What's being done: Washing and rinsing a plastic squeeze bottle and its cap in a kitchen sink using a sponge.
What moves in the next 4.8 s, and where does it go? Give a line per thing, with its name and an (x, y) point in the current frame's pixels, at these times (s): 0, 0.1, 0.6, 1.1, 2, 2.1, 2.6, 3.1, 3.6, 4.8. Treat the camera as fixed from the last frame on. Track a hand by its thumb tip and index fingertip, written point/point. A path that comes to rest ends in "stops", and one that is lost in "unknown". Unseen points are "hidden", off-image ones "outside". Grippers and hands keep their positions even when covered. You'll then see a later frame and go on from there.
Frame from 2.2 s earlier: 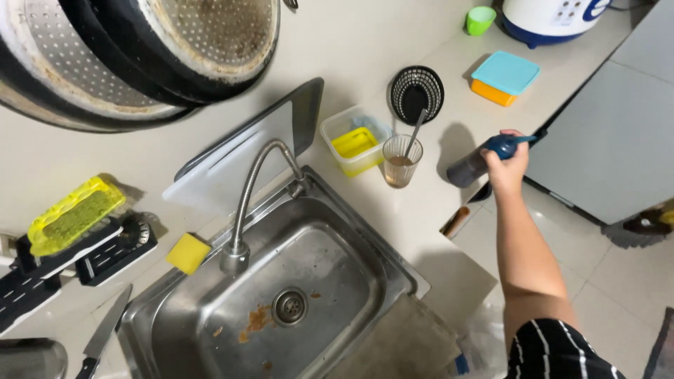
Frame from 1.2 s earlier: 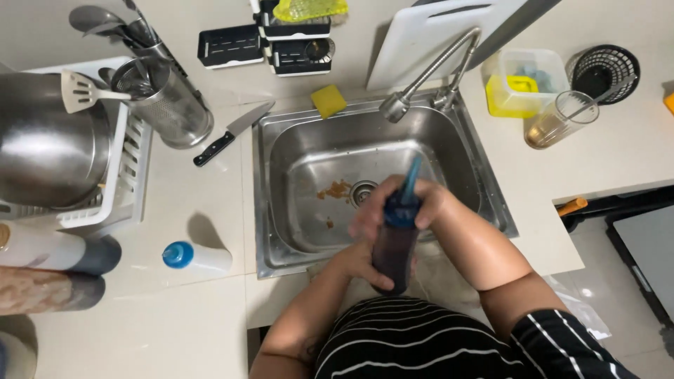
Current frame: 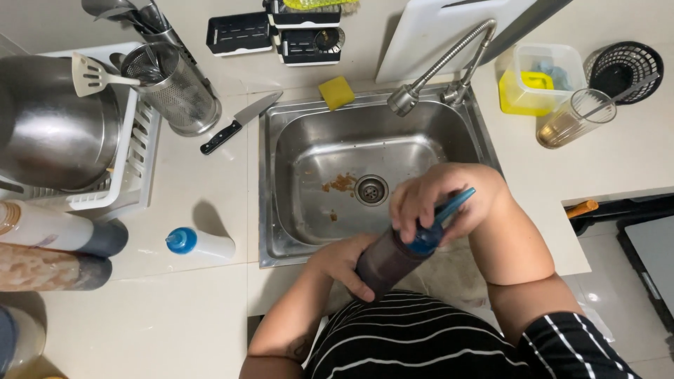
dark-stained plastic squeeze bottle: (389, 261) (391, 258) (397, 244) (421, 331) (317, 195) (316, 196) (328, 190) (349, 164) (346, 190) (325, 202)
blue nozzle cap: (430, 232) (423, 221) (439, 216) (513, 210) (453, 199) (452, 198) (452, 198) (451, 200) (450, 203) (464, 122)
left hand: (374, 299)/(394, 261) (379, 300)/(399, 259) (397, 278)/(398, 224) (403, 321)/(436, 280) (301, 215)/(302, 190) (301, 213)/(302, 191) (310, 201)/(318, 181) (336, 170)/(337, 164) (336, 192)/(334, 192) (316, 212)/(313, 200)
right hand: (435, 246)/(415, 224) (442, 246)/(405, 208) (437, 252)/(424, 193) (525, 234)/(517, 193) (458, 194)/(456, 186) (458, 193)/(455, 185) (460, 194)/(456, 185) (459, 197)/(455, 186) (458, 201)/(452, 189) (454, 133)/(464, 107)

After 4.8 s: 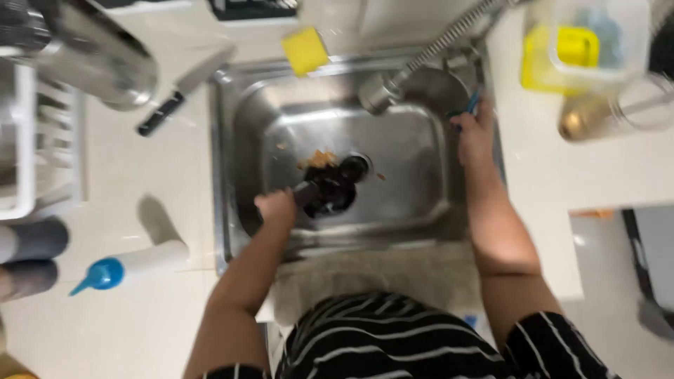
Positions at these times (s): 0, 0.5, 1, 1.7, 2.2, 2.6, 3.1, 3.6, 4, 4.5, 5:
dark-stained plastic squeeze bottle: (299, 196) (288, 202) (299, 192) (304, 181) (330, 144) (325, 149) (315, 144) (324, 131) (328, 149) (267, 185) (271, 184)
blue nozzle cap: (469, 108) (439, 55) (415, 97) (386, 148) (421, 206) (423, 210) (425, 203) (425, 206) stops
left hand: (288, 210)/(286, 193) (278, 216)/(278, 216) (292, 215)/(283, 210) (302, 203)/(289, 177) (329, 170)/(315, 135) (328, 169)/(316, 135) (322, 175)/(310, 150) (331, 168)/(321, 135) (325, 169)/(315, 137) (263, 179)/(269, 175) (261, 190)/(260, 187)
right hand: (454, 121)/(471, 88) (425, 49)/(460, 45) (391, 92)/(377, 98) (398, 134)/(385, 136) (433, 196)/(425, 196) stops

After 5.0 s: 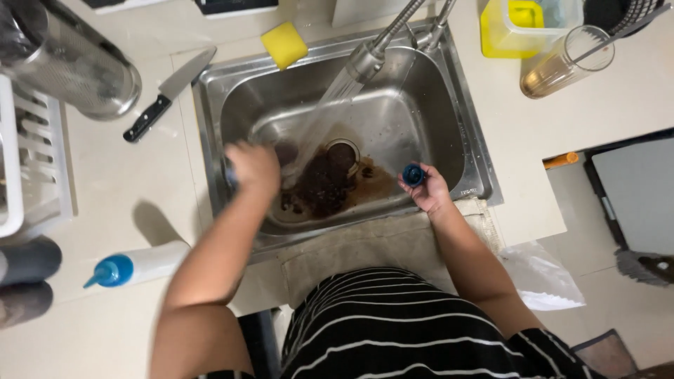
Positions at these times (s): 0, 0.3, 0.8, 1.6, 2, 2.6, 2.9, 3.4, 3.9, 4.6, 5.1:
dark-stained plastic squeeze bottle: (265, 158) (283, 164) (311, 131) (321, 149) (311, 126) (332, 106) (334, 100) stops
left hand: (257, 164)/(254, 163) (277, 185)/(268, 168) (315, 158)/(297, 127) (307, 133)/(321, 146) (311, 112)/(309, 123) (342, 136)/(321, 96) (339, 129)/(327, 86) (333, 123)/(325, 79) stops

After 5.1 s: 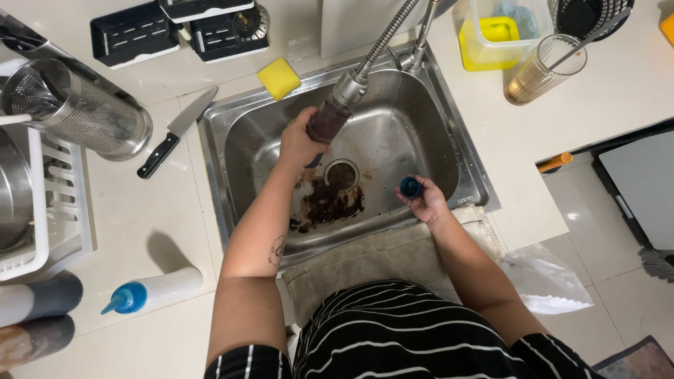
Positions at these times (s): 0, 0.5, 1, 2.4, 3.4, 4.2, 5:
dark-stained plastic squeeze bottle: (324, 124) (325, 125) (321, 134) (350, 190) (354, 168) (360, 181) (355, 182)
blue nozzle cap: (411, 187) (411, 187) (411, 187) (379, 134) (376, 140) (412, 140) (406, 138)
left hand: (330, 148)/(318, 109) (331, 148)/(318, 109) (329, 157)/(314, 120) (351, 204)/(375, 174) (358, 188)/(346, 145) (326, 167)/(350, 173) (352, 210)/(326, 186)
right hand: (418, 177)/(409, 176) (417, 176)/(410, 174) (417, 176)/(410, 174) (386, 162)/(383, 111) (419, 145)/(422, 122) (392, 162)/(393, 145) (392, 138)/(401, 125)

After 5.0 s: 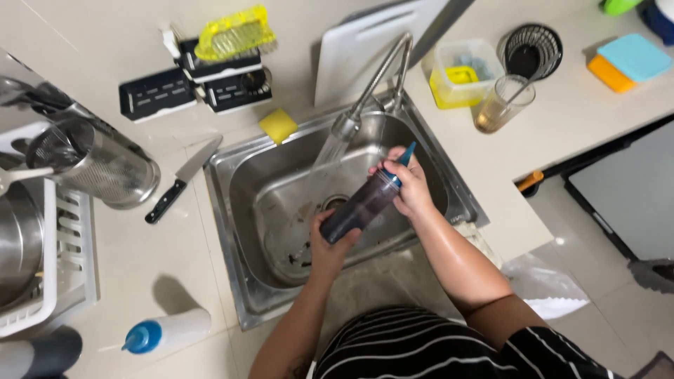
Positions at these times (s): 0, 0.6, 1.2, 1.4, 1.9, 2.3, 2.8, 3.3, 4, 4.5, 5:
dark-stained plastic squeeze bottle: (358, 208) (363, 228) (395, 189) (383, 205) (379, 223) (326, 249) (256, 250) (303, 255) (295, 230) (290, 255) (299, 265)
blue nozzle cap: (399, 166) (391, 175) hidden hidden hidden hidden (314, 228) hidden hidden hidden hidden
left hand: (357, 234)/(330, 216) (360, 268)/(333, 239) (323, 299)/(296, 280) (317, 294)/(290, 275) (320, 285)/(297, 266) (351, 256)/(295, 223) (297, 251)/(272, 243) (336, 247)/(299, 238) (313, 238)/(289, 232) (296, 249)/(272, 242) (313, 250)/(291, 240)
right hand: (387, 167)/(393, 156) (379, 187)/(402, 152) (405, 169)/(399, 171) (392, 172)/(390, 177) (388, 184)/(376, 174) (332, 209)/(332, 220) (342, 220)/(326, 230) (346, 213)/(335, 231) (408, 250)/(408, 234) (408, 254)/(408, 244) (406, 254)/(409, 246)

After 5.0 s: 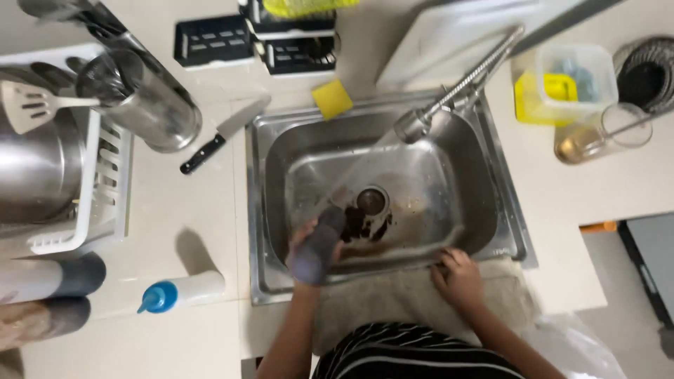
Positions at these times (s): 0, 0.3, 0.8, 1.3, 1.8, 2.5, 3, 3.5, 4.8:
dark-stained plastic squeeze bottle: (317, 247) (297, 222) (307, 222) (332, 226) (327, 219) (327, 228) (326, 223) (308, 217) (333, 223)
left hand: (335, 237)/(314, 220) (326, 226)/(310, 211) (328, 228)/(278, 215) (338, 245)/(321, 212) (336, 239)/(315, 210) (332, 245)/(313, 209) (334, 248)/(312, 213) (337, 231)/(300, 205) (329, 246)/(323, 213)
right hand: (430, 264)/(435, 257) (411, 262)/(413, 237) (334, 247)/(337, 209) (437, 270)/(440, 250) (435, 267)/(437, 259) (433, 268)/(436, 260) (432, 266)/(434, 258) (328, 241)/(329, 205) (442, 261)/(440, 254)

